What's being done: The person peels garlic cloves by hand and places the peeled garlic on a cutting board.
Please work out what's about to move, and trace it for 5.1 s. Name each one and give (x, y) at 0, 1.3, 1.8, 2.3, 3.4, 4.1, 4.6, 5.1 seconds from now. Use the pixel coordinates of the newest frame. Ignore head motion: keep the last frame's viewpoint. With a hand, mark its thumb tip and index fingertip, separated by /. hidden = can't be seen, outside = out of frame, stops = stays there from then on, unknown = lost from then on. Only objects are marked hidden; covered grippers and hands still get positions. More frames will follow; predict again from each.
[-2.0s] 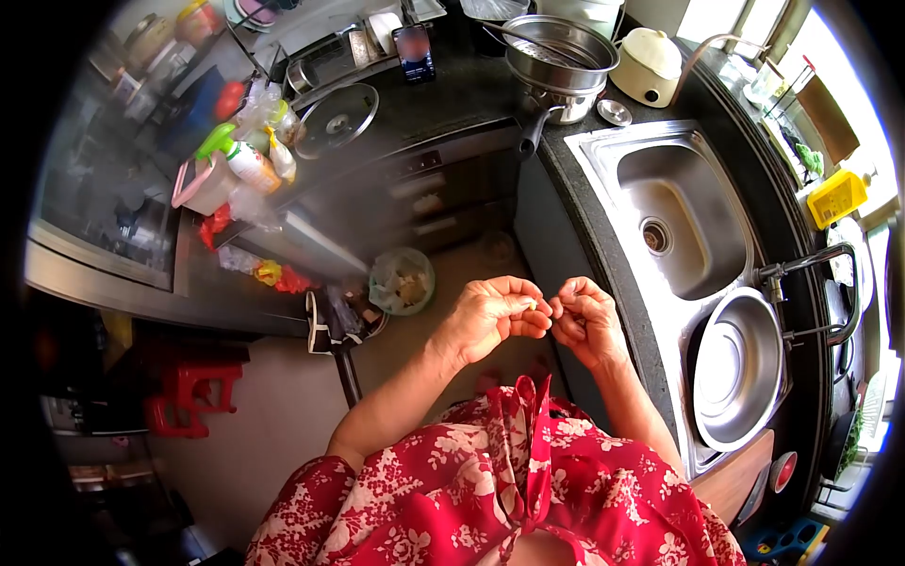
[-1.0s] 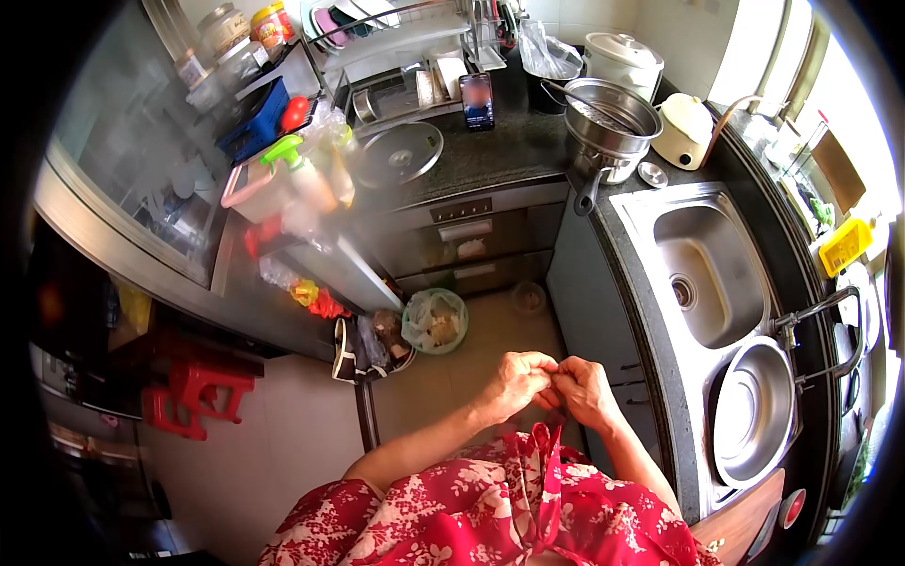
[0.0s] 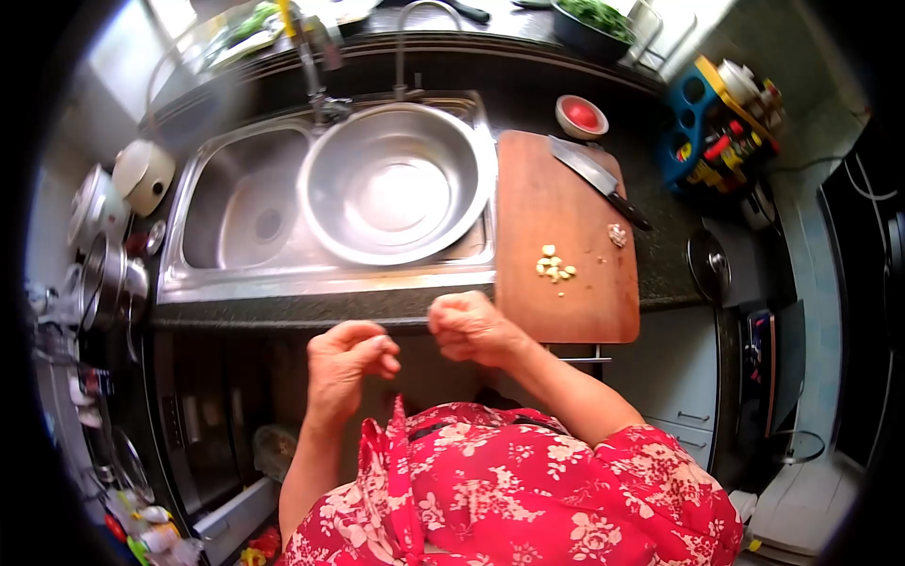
small garlic clove: hidden (628, 229) (589, 246) (472, 278) (251, 462) (215, 419) (206, 436) (191, 447)
left hand: (381, 337)/(384, 332) (594, 253)/(590, 252) (592, 246)/(592, 249) (466, 295)/(465, 292) (251, 476)/(253, 472) (212, 424)/(213, 419) (206, 443)/(204, 438) (185, 452)/(187, 448)
right hand: (433, 308)/(441, 328) (633, 228)/(627, 227) (595, 244)/(588, 240) (481, 277)/(479, 282) (260, 457)/(268, 462) (215, 410)/(221, 417) (206, 433)/(211, 435) (189, 442)/(197, 443)

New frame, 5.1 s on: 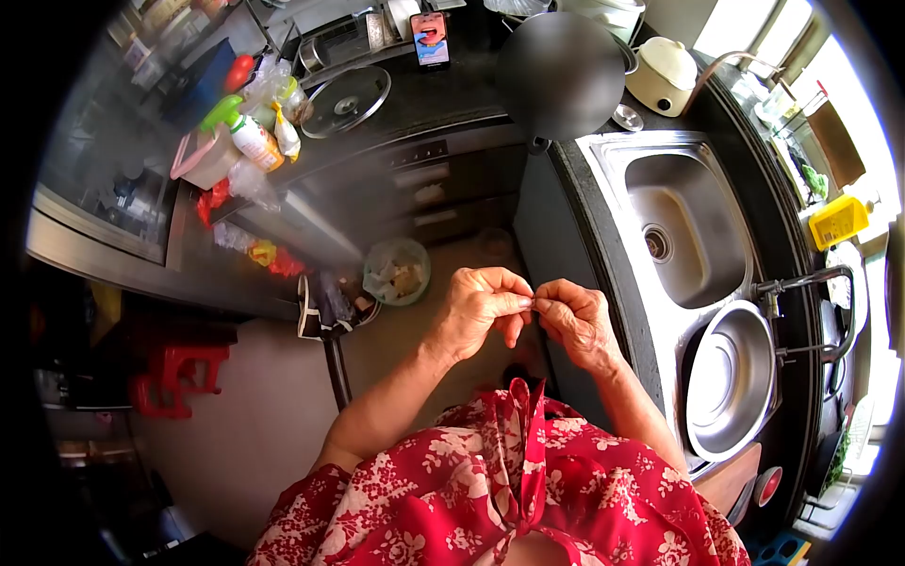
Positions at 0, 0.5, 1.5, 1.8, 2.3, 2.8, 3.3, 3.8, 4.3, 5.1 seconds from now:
small garlic clove: (533, 301) (584, 232) (607, 142) (598, 131) (573, 110) (586, 130) (605, 154) (603, 155) (596, 155) (595, 154)
left hand: (524, 293)/(529, 295) (576, 223)/(577, 224) (447, 60)/(441, 62) (432, 39)/(430, 36) (506, 73)/(510, 71) (582, 128)/(580, 128) (603, 151)/(601, 154) (602, 152)/(597, 156) (594, 150)/(593, 153) (589, 149)/(592, 159)
right hand: (542, 300)/(536, 307) (592, 228)/(586, 237) (614, 139)/(609, 143) (605, 128)/(601, 129) (583, 105)/(577, 110) (592, 132)/(586, 141) (610, 154)/(604, 161) (606, 161)/(602, 166) stops

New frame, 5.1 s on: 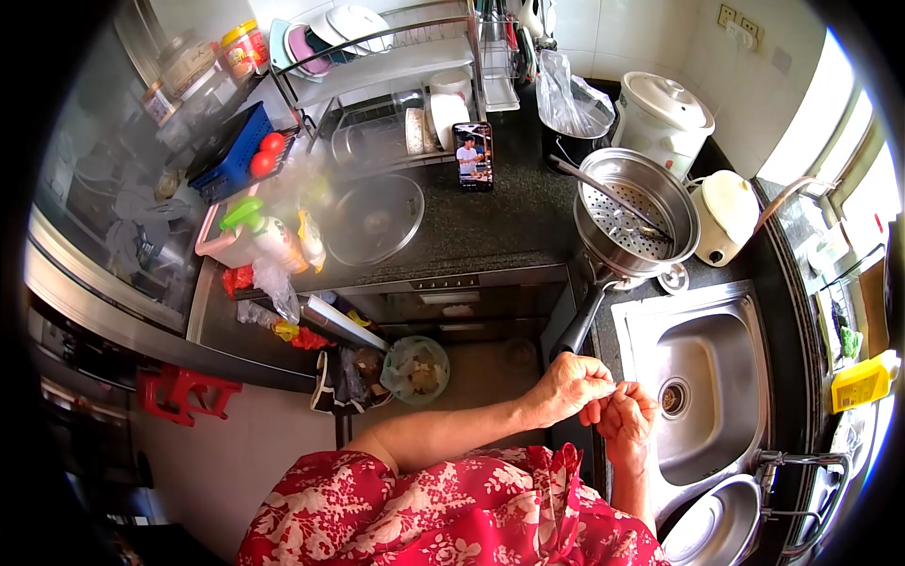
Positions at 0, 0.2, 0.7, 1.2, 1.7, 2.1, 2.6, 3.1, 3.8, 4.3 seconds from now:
small garlic clove: (617, 386) (613, 389) (608, 396) (606, 399) (607, 400) (606, 402) (596, 404) (596, 404) (597, 409) (605, 414)
left hand: (611, 384)/(611, 393) (611, 384)/(609, 392) (606, 389)/(603, 400) (605, 390)/(603, 403) (606, 391)/(603, 402) (603, 396)/(604, 404) (593, 401)/(595, 408) (589, 404)/(595, 410) (590, 409)/(595, 412) (603, 411)/(602, 413)
right hand: (622, 392)/(615, 398) (608, 398)/(609, 396) (604, 400)/(610, 399) (605, 404)/(603, 410) (606, 403)/(604, 411) (607, 403)/(604, 413) (595, 413)/(594, 413) (598, 415)/(594, 414) (600, 418)/(597, 416) (611, 416)/(605, 421)

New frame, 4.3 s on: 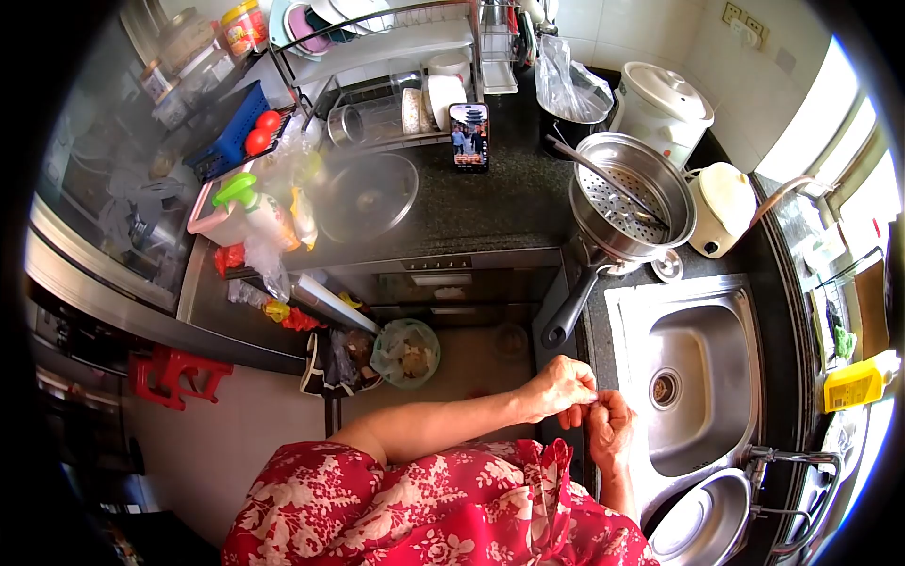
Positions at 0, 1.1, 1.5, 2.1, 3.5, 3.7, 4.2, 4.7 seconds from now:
small garlic clove: (597, 398) (596, 401) (592, 400) (591, 403) (627, 420) (614, 419) (553, 424) (589, 492)
left hand: (594, 395)/(593, 397) (592, 395)/(595, 400) (586, 399)/(592, 404) (586, 401)/(588, 406) (621, 425)/(624, 425) (610, 410)/(619, 412) (548, 418)/(557, 418) (589, 492)/(595, 490)
right hand: (603, 400)/(596, 405) (599, 404)/(595, 406) (594, 408)/(591, 409) (594, 411)/(588, 414) (633, 420)/(622, 425) (640, 426)/(633, 428) (586, 456)/(583, 452) (615, 538)/(592, 547)

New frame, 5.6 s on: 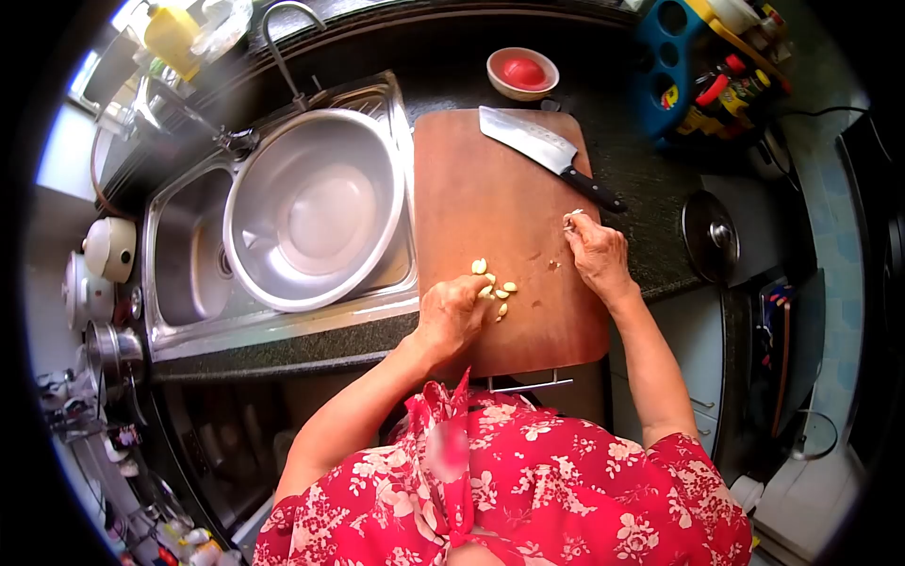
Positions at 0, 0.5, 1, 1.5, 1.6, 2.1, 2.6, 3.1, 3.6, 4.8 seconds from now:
small garlic clove: (570, 224) (564, 233) (452, 304) (322, 411) (303, 441) (244, 502) (222, 504) (197, 478) (198, 469) (202, 471)
left hand: (484, 295)/(488, 282) (487, 280)/(490, 271) (447, 310)/(449, 298) (322, 425)/(325, 417) (301, 453)/(304, 443) (246, 509)/(246, 508) (221, 509)/(223, 507) (195, 483)/(196, 483) (193, 478)/(194, 473) (195, 477)/(203, 476)
right hand: (574, 229)/(572, 222) (570, 234)/(566, 233) (461, 298)/(450, 301) (329, 415)/(338, 417) (308, 441)/(316, 444) (249, 500)/(255, 504) (221, 501)/(228, 503) (196, 470)/(200, 477) (201, 461)/(207, 465) (207, 471)/(210, 468)

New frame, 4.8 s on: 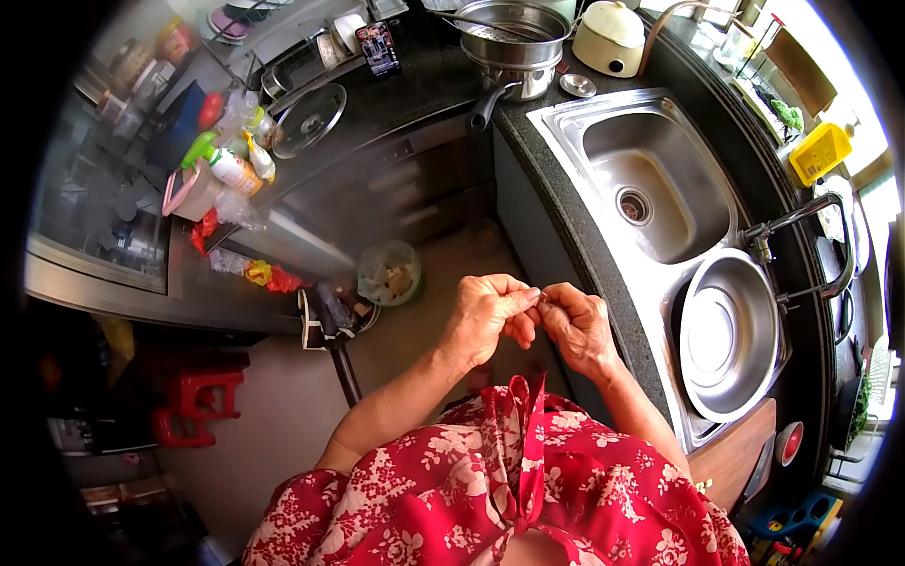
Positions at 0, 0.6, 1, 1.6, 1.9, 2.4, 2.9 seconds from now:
small garlic clove: (542, 297) (542, 298) (533, 302) (543, 310) (542, 310) (543, 318) (536, 311)
left hand: (535, 288)/(537, 300) (532, 289)/(534, 298) (530, 298)/(532, 306) (537, 305)/(540, 311) (539, 304)/(539, 310) (540, 314)/(541, 318) (534, 311)/(538, 312)
right hand: (544, 307)/(542, 306) (549, 301)/(542, 311) (541, 312)/(537, 314) (550, 320)/(544, 321) stops

